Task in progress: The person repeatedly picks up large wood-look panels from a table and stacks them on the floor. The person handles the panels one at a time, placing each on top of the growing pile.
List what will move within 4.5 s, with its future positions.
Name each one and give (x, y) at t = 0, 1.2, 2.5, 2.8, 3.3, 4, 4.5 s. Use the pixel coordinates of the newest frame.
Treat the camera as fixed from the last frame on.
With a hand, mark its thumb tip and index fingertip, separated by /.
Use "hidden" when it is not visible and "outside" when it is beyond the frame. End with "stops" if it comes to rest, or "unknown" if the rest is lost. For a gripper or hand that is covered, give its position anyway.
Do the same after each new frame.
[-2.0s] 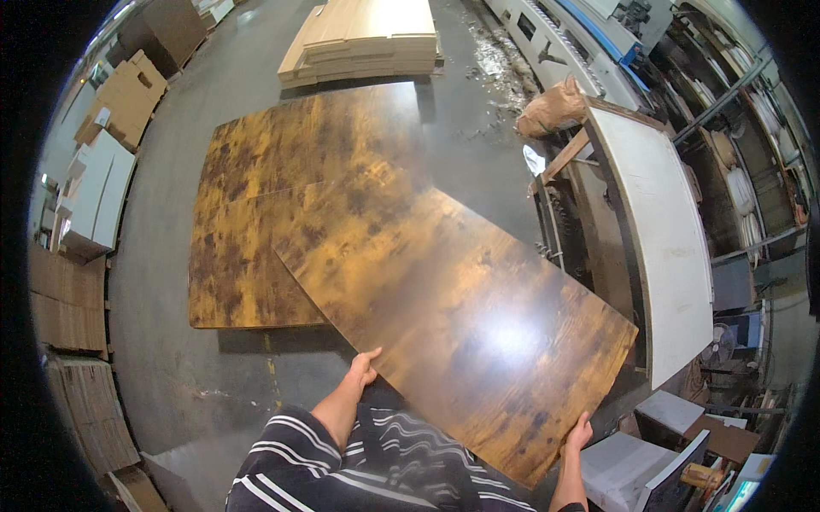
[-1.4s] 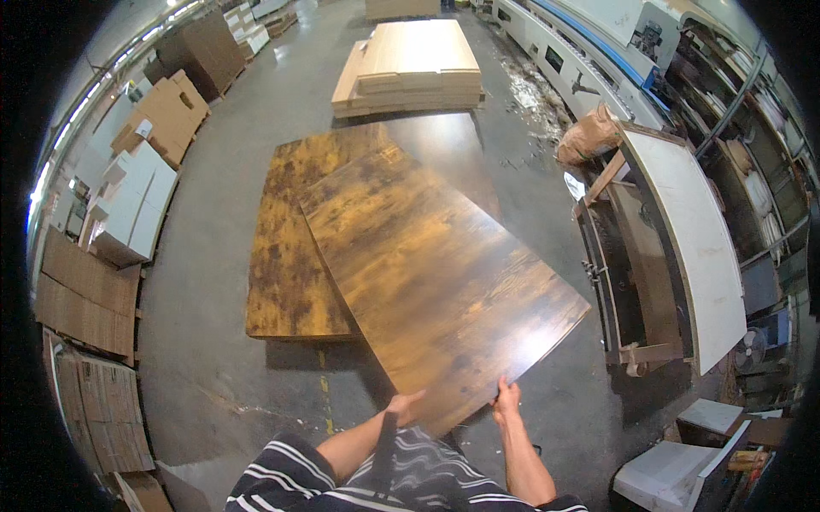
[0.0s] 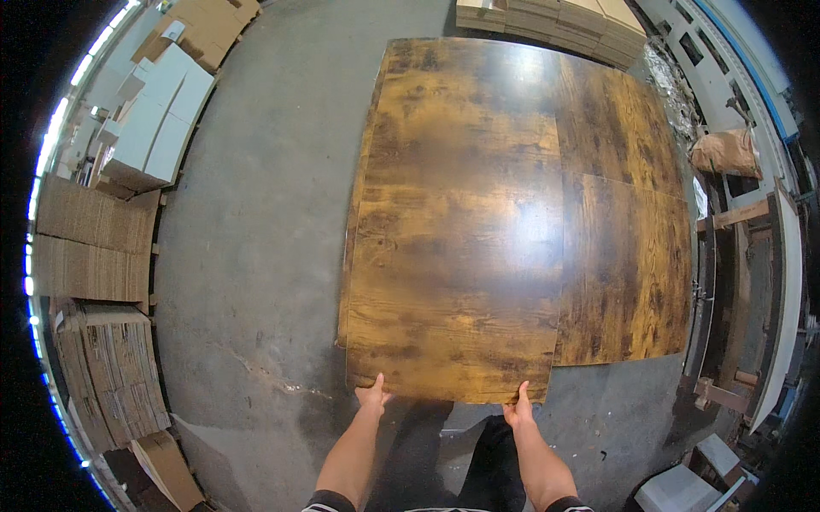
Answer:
rustic brown wood-look panel: (455, 218) (466, 214) (479, 173) stops
left hand: (382, 376)/(360, 386) (384, 355)/(371, 356) (584, 423)/(583, 409) (578, 396)/(574, 389) (674, 393)/(672, 386) (692, 361)/(686, 357) (698, 337)/(692, 333)
right hand: (529, 383)/(516, 388) (533, 359)/(523, 366) (581, 480)/(579, 481) (598, 484)/(594, 486) (643, 463)/(640, 463) (712, 399)/(709, 399) (736, 359)/(735, 358)

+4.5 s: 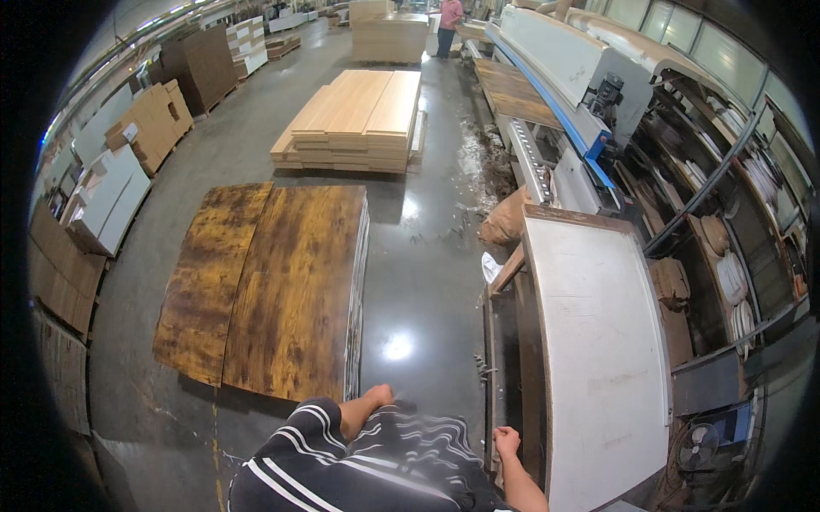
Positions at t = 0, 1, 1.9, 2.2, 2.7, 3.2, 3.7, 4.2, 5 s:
rustic brown wood-look panel: (512, 90) (512, 90) (512, 90) (512, 90) (512, 90) (572, 204) (580, 228) (588, 253) (575, 347)
left hand: (392, 401)/(391, 398) (409, 388)/(402, 387) (418, 368)/(415, 364) (409, 375)/(408, 369) (391, 402)/(385, 403) (387, 419)/(381, 420) (398, 420)/(392, 417) (374, 448)/(372, 445) (421, 433)/(421, 429)
right hand: (496, 430)/(499, 430) (539, 360)/(555, 349) (541, 348)/(554, 341) (549, 308)/(549, 311) (544, 252)/(536, 260) (549, 270)/(545, 282) (560, 308)/(556, 314) (574, 350)/(571, 353) (528, 469)/(525, 470)

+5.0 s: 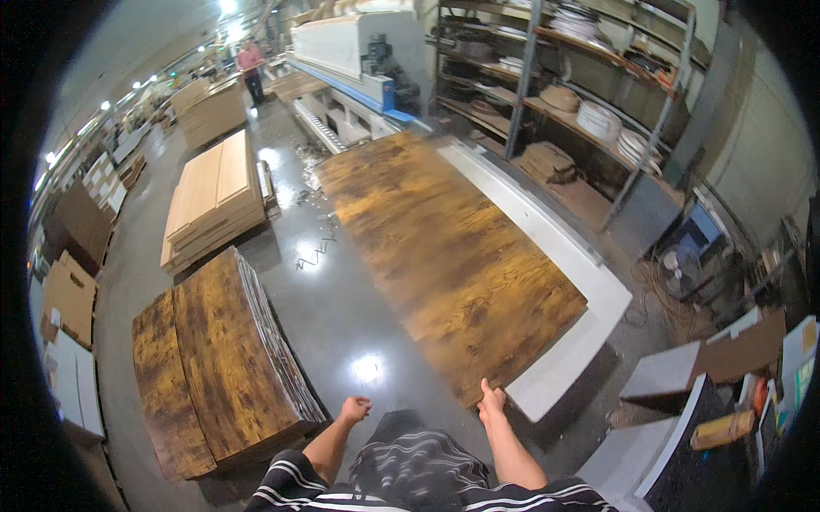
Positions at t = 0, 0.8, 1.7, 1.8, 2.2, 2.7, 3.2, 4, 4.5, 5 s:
rustic brown wood-look panel: (442, 256) (459, 412) (259, 460) (254, 456) (241, 432) (232, 403) (218, 393) (217, 366) (222, 360) (229, 360)
left hand: (369, 406)/(369, 403) (402, 425)/(399, 428) (292, 483)/(291, 475) (290, 483)/(289, 476) (300, 481)/(293, 474) outside (271, 502)/(282, 510) (247, 477)/(253, 491) (243, 468)/(249, 480) (241, 470)/(246, 479)
right hand: (483, 382)/(486, 385) (579, 499)/(578, 508) outside outside (439, 495)/(442, 498) (365, 486)/(367, 494) (319, 475)/(330, 486) (311, 445)/(330, 451) (314, 439)/(324, 444) (307, 439)/(319, 444)

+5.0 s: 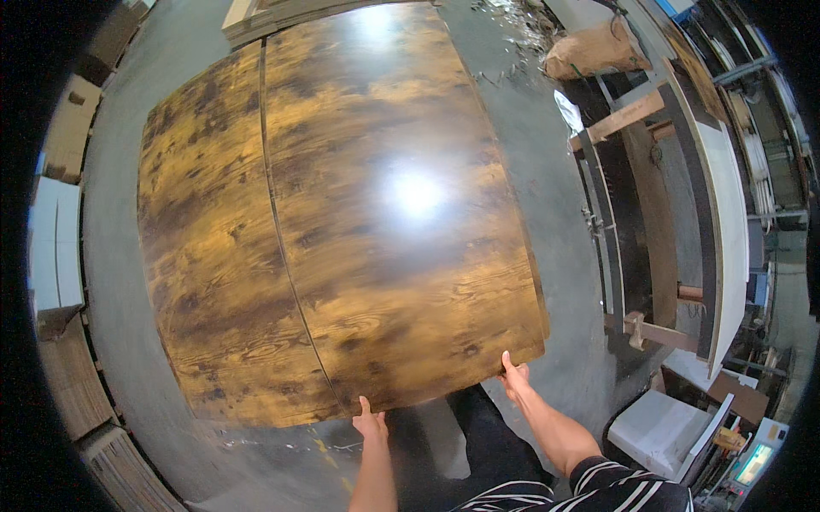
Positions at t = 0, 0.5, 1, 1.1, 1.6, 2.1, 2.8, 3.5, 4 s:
rustic brown wood-look panel: (215, 250) (215, 250) (215, 252) (216, 252) (215, 258) (228, 271) (239, 257) (215, 240) (215, 240)
rustic brown wood-look panel: (400, 205) (388, 203) (434, 207) stops
left hand: (360, 397)/(360, 406) (361, 422)/(360, 418) (219, 411)/(193, 408) (220, 408)/(194, 402) (220, 408)/(193, 400) (215, 407)/(197, 416) (247, 404)/(262, 407) (446, 419)/(438, 413) (525, 362)/(518, 352)
right hand: (504, 353)/(508, 357) (499, 357)/(490, 363) (336, 415)/(341, 414) (333, 409)/(337, 408) (333, 410)/(334, 417) (351, 410)/(353, 406) (391, 386)/(393, 390) (537, 446)/(532, 447) (592, 414)/(588, 415)

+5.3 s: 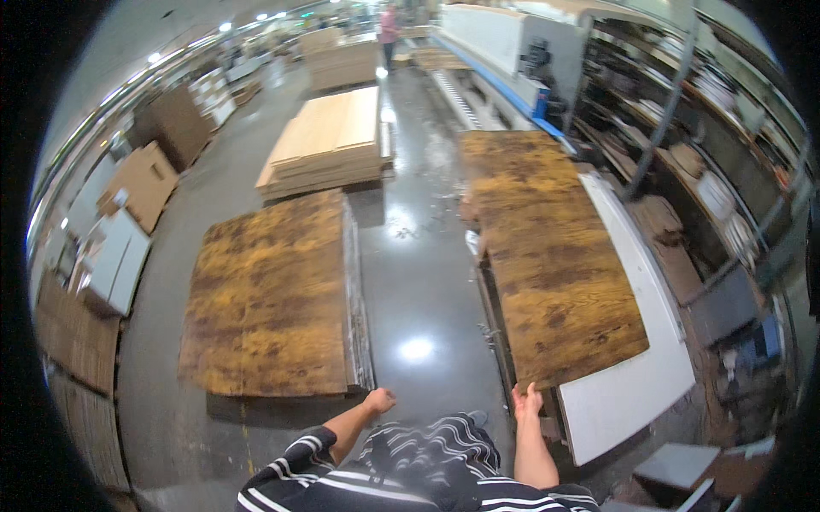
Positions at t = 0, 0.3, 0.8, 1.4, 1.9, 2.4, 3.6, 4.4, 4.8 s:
rustic brown wood-look panel: (548, 250) (541, 306) (517, 407) (392, 458) (290, 415) (235, 372) (216, 340) (229, 334) (230, 333)
left hand: (398, 402)/(395, 396) (453, 371)/(443, 363) (443, 387)/(442, 383) (354, 458)/(351, 455) (261, 430)/(267, 429) (225, 385)/(229, 385) (190, 421)/(201, 434) (193, 398)/(202, 403) (193, 396)/(201, 401)
right hand: (534, 383)/(531, 382) (518, 478)/(517, 474) outside outside outside (323, 485)/(330, 487) (248, 438)/(258, 446) (248, 406)/(251, 416) (249, 404)/(254, 414)

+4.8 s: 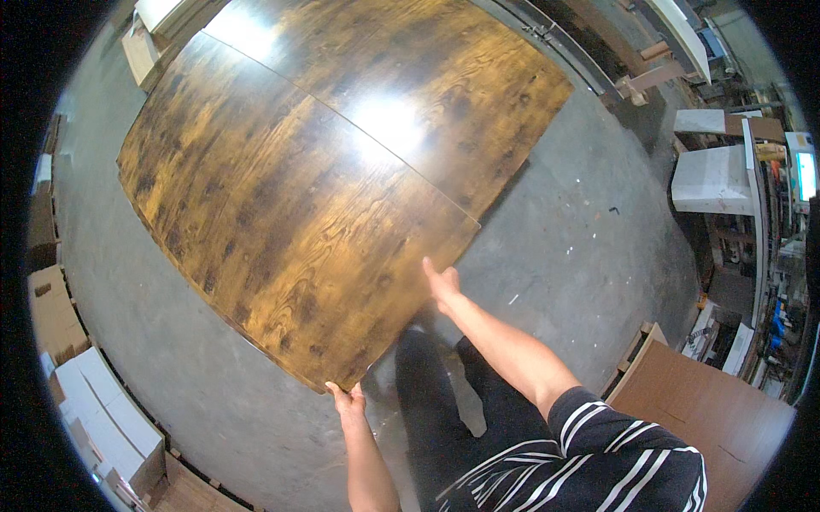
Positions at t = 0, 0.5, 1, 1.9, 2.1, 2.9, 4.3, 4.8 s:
rustic brown wood-look panel: (288, 205) (281, 211) (243, 215) (252, 158) outside stops
rustic brown wood-look panel: hidden hidden hidden hidden hidden hidden outside (627, 4)
left hand: (324, 382)/(336, 373) (329, 382)/(344, 379) (335, 376)/(331, 380) (339, 370)/(322, 375) (406, 323)/(389, 322) (551, 131)/(542, 130) (598, 68)/(583, 66) (614, 18)/(591, 25)
right hand: (426, 261)/(436, 271) (430, 260)/(436, 269) (469, 225)/(479, 214) (474, 254)/(478, 236) (527, 276)/(530, 266) (642, 206)/(640, 213) (633, 18)/(630, 23) (696, 131)/(690, 135)

